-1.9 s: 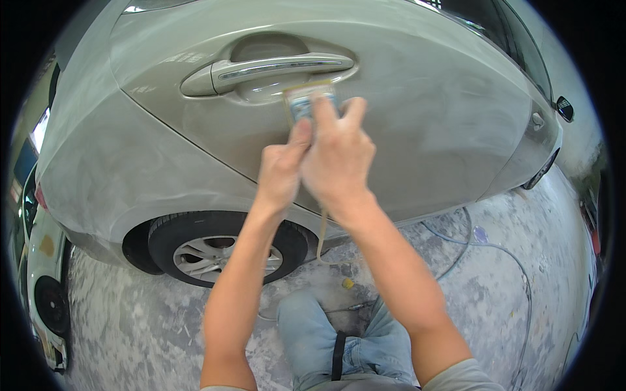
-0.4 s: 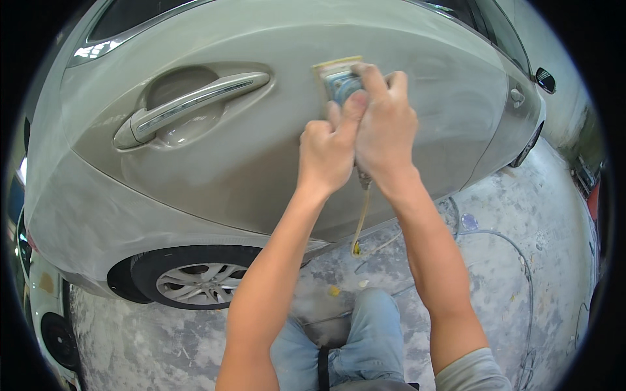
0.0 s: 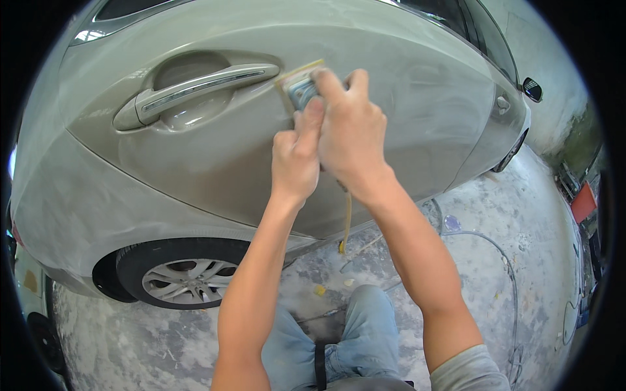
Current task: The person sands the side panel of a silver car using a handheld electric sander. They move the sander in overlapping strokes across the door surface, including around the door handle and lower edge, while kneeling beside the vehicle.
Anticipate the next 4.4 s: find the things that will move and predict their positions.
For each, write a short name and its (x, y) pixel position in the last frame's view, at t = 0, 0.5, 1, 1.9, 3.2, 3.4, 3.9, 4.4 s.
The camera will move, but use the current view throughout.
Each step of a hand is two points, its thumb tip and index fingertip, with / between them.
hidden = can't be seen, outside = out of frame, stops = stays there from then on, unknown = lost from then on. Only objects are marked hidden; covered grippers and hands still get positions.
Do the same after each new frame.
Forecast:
blue handheld sander with yellow pad: (304, 92) (202, 154) (205, 183) (187, 186) (198, 187) (188, 181) (227, 204) (150, 165)
thin beige sander hose: (348, 217) (268, 265) (267, 281) hidden hidden hidden (270, 289) (242, 284)
left hand: (310, 101)/(325, 151) (197, 187)/(230, 186) (202, 211)/(236, 223) (185, 213)/(219, 211) (199, 215)/(231, 211) (189, 210)/(226, 206) (229, 226)/(254, 244) (149, 202)/(179, 179)
right hand: (317, 110)/(321, 88) (206, 180)/(201, 150) (207, 208)/(194, 182) (190, 212)/(170, 191) (196, 215)/(177, 191) (191, 211)/(174, 187) (229, 225)/(211, 205) (159, 202)/(145, 183)

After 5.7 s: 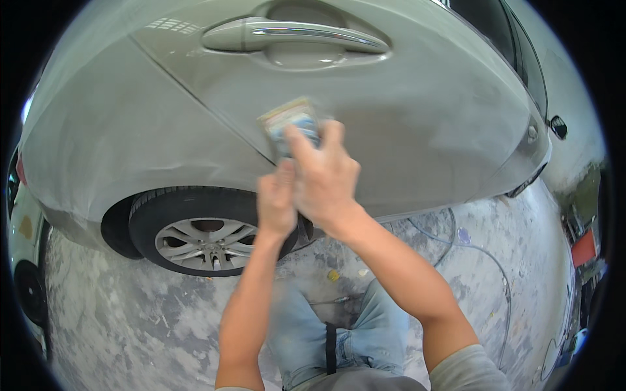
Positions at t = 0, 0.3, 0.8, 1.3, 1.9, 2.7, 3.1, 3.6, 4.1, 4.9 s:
blue handheld sander with yellow pad: (292, 129) (308, 110) (402, 113) (348, 102) (453, 112) (449, 113) (467, 132) (327, 134) (461, 131) (301, 146)
thin beige sander hose: hidden hidden (400, 208) (414, 206) (428, 203) (435, 216) (434, 215) (409, 248) (436, 214) (397, 242)
left hand: (286, 162)/(297, 187) (281, 150)/(305, 142) (399, 136)/(391, 168) (318, 137)/(338, 134) (462, 126)/(440, 151) (380, 114)/(377, 100) (302, 47)/(277, 13) unknown
right hand: (290, 165)/(288, 131) (302, 144)/(306, 113) (396, 128)/(417, 107) (338, 134)/(353, 104) (445, 114)/(467, 107) (435, 125)/(459, 115) (460, 132)/(477, 132) (312, 159)/(327, 127) (450, 136)/(472, 130) (301, 170)/(302, 144)

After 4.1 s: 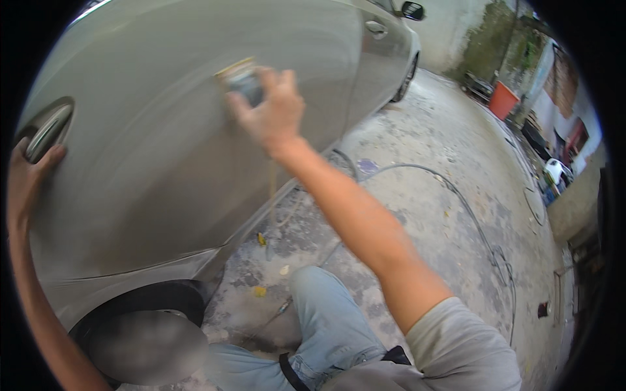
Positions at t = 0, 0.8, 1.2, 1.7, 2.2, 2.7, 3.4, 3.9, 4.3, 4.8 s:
blue handheld sander with yellow pad: (244, 85) (89, 252) (114, 185) (106, 202) (110, 264) (135, 264) (104, 252) (118, 253) (175, 164) (149, 173)
thin beige sander hose: (273, 195) (221, 276) (195, 277) (200, 294) (230, 276) (219, 284) (202, 284) (189, 282) (199, 254) (207, 275)
left hand: (58, 142)/(33, 144) (63, 152)/(37, 157) (63, 147)/(37, 152) (63, 150)/(38, 146) (65, 157)/(41, 154) (65, 150)/(39, 145) unknown
right hand: (234, 100)/(257, 73) (108, 266)/(84, 254) (126, 204)/(110, 180) (123, 223)/(101, 206) (128, 277)/(104, 278) (137, 275)/(114, 269) (133, 270)/(110, 264) (136, 272)/(118, 260) (162, 174)/(174, 142) (148, 197)/(152, 167)

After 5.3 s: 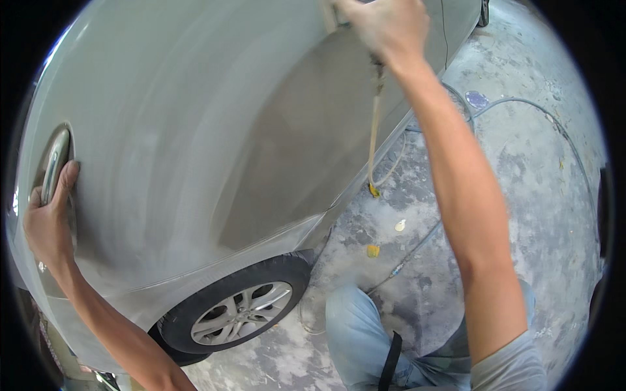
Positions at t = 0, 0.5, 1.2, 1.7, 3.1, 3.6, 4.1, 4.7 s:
blue handheld sander with yellow pad: (340, 10) (226, 144) (236, 185) (350, 57) (309, 149) (282, 211) (266, 226) (224, 243)
thin beige sander hose: (373, 147) (377, 180) (382, 230) (377, 177) (389, 186) (370, 235) (369, 240) (341, 260)
left hand: (74, 166)/(47, 180) (65, 175)/(54, 201) (86, 168)/(42, 170) (281, 216)/(262, 176) (324, 180)/(330, 188) (289, 249)/(302, 235) (274, 263)/(282, 243) (248, 289)/(247, 260)
right hand: outside (237, 177)/(219, 145) (243, 206)/(217, 192) (342, 47)/(368, 34) (304, 170)/(320, 134) (282, 237)/(271, 212) (267, 251)/(254, 234) (250, 264)/(230, 254)

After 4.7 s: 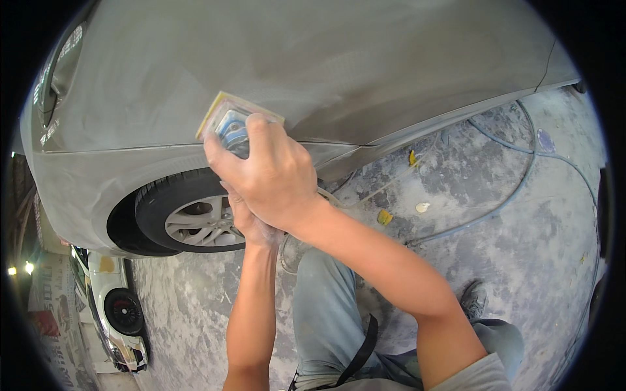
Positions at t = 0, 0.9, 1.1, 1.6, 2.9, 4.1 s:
blue handheld sander with yellow pad: (234, 128) (273, 140) (261, 136) (264, 84) (475, 21) (364, 62)
thin beige sander hose: (357, 203) (374, 204) (376, 202) (392, 185) (443, 139) hidden
left hand: (239, 191)/(252, 160) (270, 184)/(291, 173) (256, 185)/(278, 164) (250, 135)/(279, 125) (488, 45)/(465, 72) (364, 109)/(371, 119)
right hand: (253, 162)/(233, 137) (266, 172)/(253, 147) (264, 171)/(247, 146) (262, 120)/(263, 84) (460, 20)/(497, 23) (361, 96)/(384, 62)

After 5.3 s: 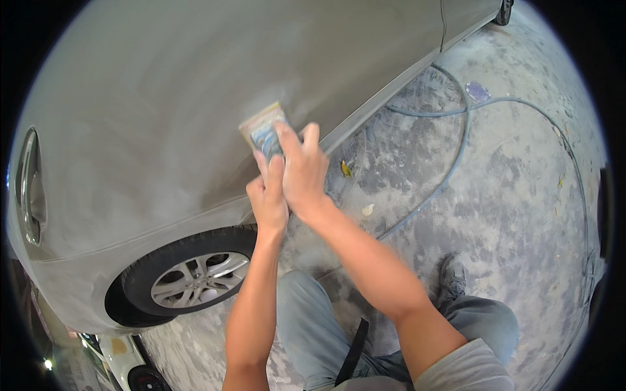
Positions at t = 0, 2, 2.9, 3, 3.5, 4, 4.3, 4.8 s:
blue handheld sander with yellow pad: (268, 134) (249, 169) (221, 207) (231, 194) (241, 169) (251, 160) (212, 210) (255, 148)
thin beige sander hose: hidden (349, 190) (314, 225) (322, 219) (338, 207) (333, 203) (307, 224) (329, 205)
left hand: (273, 149)/(288, 156) (255, 197)/(271, 189) (225, 236)/(237, 217) (231, 230)/(242, 211) (234, 209)/(248, 201) (255, 201)/(268, 200) (222, 238)/(236, 222) (258, 179)/(271, 182)
right hand: (267, 147)/(276, 121) (259, 187)/(253, 162) (232, 224)/(218, 209) (234, 220)/(224, 202) (235, 205)/(232, 182) (252, 187)/(250, 164) (221, 226)/(208, 210) (255, 164)/(266, 144)

